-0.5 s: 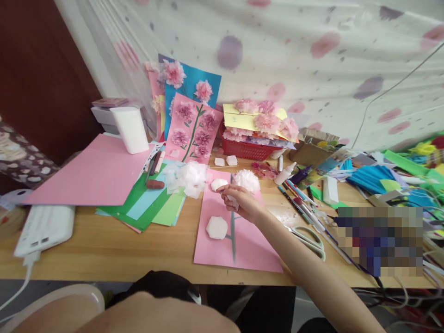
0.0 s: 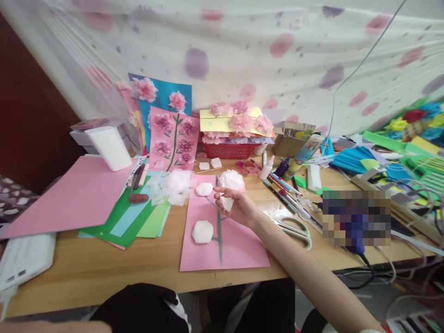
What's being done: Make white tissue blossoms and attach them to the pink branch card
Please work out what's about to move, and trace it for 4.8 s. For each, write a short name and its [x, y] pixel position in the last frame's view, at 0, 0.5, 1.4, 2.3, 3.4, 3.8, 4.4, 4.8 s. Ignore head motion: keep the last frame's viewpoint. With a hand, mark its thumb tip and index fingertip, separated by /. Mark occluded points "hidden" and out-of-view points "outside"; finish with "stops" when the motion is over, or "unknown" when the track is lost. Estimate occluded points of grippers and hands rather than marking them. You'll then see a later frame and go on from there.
small stack of white tissue squares: [226, 203] [228, 198] [225, 203] [217, 199] [217, 201] [217, 204] [218, 215] [214, 200]
right hand: [223, 199]/[217, 190] [222, 192]/[219, 185] [225, 206]/[218, 192] [221, 195]/[226, 200] [221, 204]/[222, 203] [221, 202]/[221, 203] [225, 196]/[223, 197] [218, 199]/[223, 205]

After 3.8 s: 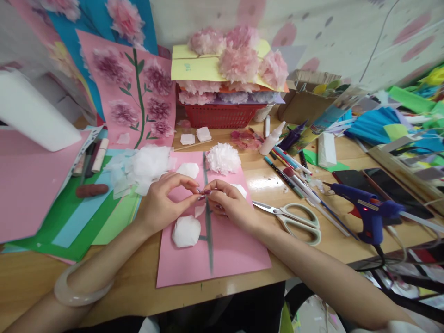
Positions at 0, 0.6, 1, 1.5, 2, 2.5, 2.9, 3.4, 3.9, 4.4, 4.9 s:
small stack of white tissue squares: [203, 196] [203, 212] [197, 192] [200, 193] [202, 192] [199, 190] [203, 191] [204, 186] [200, 195] [198, 197] [201, 201]
left hand: [196, 193]/[194, 190] [202, 203]/[198, 208] [198, 182]/[190, 188] [198, 181]/[193, 191] [204, 200]/[204, 187] [189, 183]/[192, 185] [198, 191]/[202, 192] [149, 156]/[146, 150] [194, 196]/[194, 200] [191, 199]/[187, 204] [194, 203]/[188, 204]
right hand: [207, 195]/[208, 195] [213, 186]/[211, 186] [203, 191]/[210, 197] [201, 202]/[203, 202] [201, 194]/[208, 200] [199, 195]/[204, 200] [202, 191]/[210, 199] [205, 186]/[215, 196] [210, 185]/[202, 199] [202, 197]/[202, 206] [202, 202]/[204, 208]

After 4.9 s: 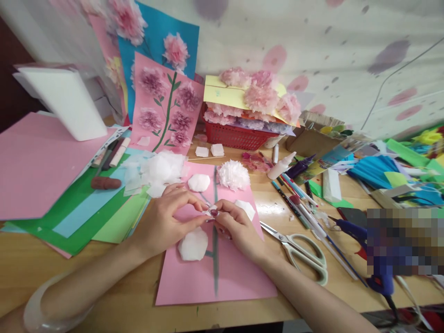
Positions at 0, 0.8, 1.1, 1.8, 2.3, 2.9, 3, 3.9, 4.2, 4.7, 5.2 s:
small stack of white tissue squares: [212, 212] [206, 206] [213, 207] [208, 212] [211, 211] [207, 209] [210, 209] [210, 207] [226, 215] [220, 218] [215, 210]
left hand: [205, 212]/[200, 212] [162, 168]/[165, 164] [211, 218]/[216, 210] [202, 212]/[197, 217] [205, 214]/[208, 209] [197, 203]/[203, 201] [203, 209]/[204, 199] [182, 181]/[186, 173] [174, 178]/[176, 178] [219, 230]/[219, 223] [201, 209]/[198, 214]
right hand: [212, 214]/[213, 219] [212, 212]/[216, 217] [214, 210]/[217, 216] [213, 215]/[210, 218] [209, 213]/[212, 217] [209, 214]/[209, 216] [209, 214]/[209, 217] [209, 211]/[212, 214] [213, 210]/[210, 208] [224, 197]/[210, 197] [224, 205]/[218, 199]

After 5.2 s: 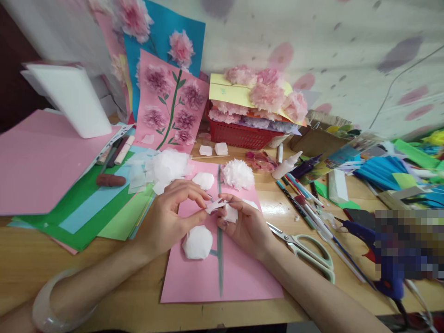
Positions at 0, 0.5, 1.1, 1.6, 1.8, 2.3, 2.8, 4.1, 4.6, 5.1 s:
small stack of white tissue squares: [221, 209] [215, 210] [213, 205] [214, 203] [214, 206] [214, 208] [213, 211] [211, 200] [213, 208] [213, 212]
left hand: [206, 207]/[203, 212] [206, 211]/[202, 214] [200, 200]/[204, 200] [167, 164]/[164, 154] [212, 210]/[215, 200] [207, 207]/[203, 213] [208, 211]/[203, 216] [179, 171]/[176, 157] [203, 208]/[205, 210] [209, 212]/[197, 218]
right hand: [229, 204]/[223, 198] [218, 216]/[222, 217] [216, 209]/[221, 215] [219, 206]/[222, 212] [218, 206]/[220, 211] [218, 209]/[216, 215] [216, 215]/[215, 216] [219, 209]/[218, 210] [221, 210]/[215, 212] [214, 214]/[212, 215]

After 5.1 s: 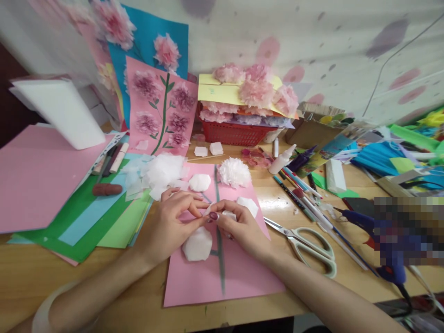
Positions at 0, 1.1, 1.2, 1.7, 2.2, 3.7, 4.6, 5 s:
small stack of white tissue squares: [210, 213] [208, 203] [208, 202] [226, 211] [220, 216] [219, 213] [213, 210] [212, 212]
left hand: [207, 213]/[195, 220] [179, 178]/[175, 181] [190, 188]/[187, 188] [166, 167]/[166, 155] [212, 217]/[214, 221] [206, 210]/[211, 215] [206, 213]/[201, 219] [208, 215]/[201, 219]
right hand: [211, 215]/[209, 216] [215, 210]/[216, 212] [214, 208]/[215, 212] [227, 191]/[216, 194] [223, 199]/[211, 197] [216, 208]/[211, 198] [212, 212]/[212, 222] [212, 215]/[210, 221]

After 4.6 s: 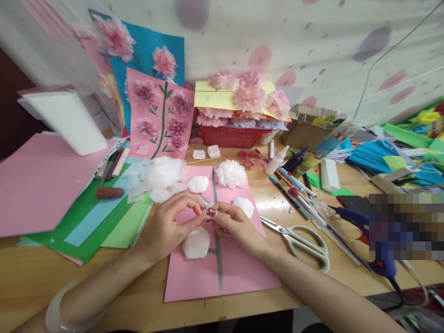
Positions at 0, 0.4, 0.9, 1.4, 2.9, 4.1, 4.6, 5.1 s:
left hand: [204, 213]/[198, 219] [206, 215]/[198, 218] [206, 214]/[197, 219] [198, 210]/[200, 190] [163, 177]/[165, 174] [200, 210]/[198, 193] [199, 209]/[205, 197] [201, 213]/[200, 204]
right hand: [208, 212]/[209, 221] [208, 214]/[207, 220] [208, 215]/[205, 219] [211, 206]/[209, 212] [213, 209]/[214, 211] [210, 209]/[210, 216] stops

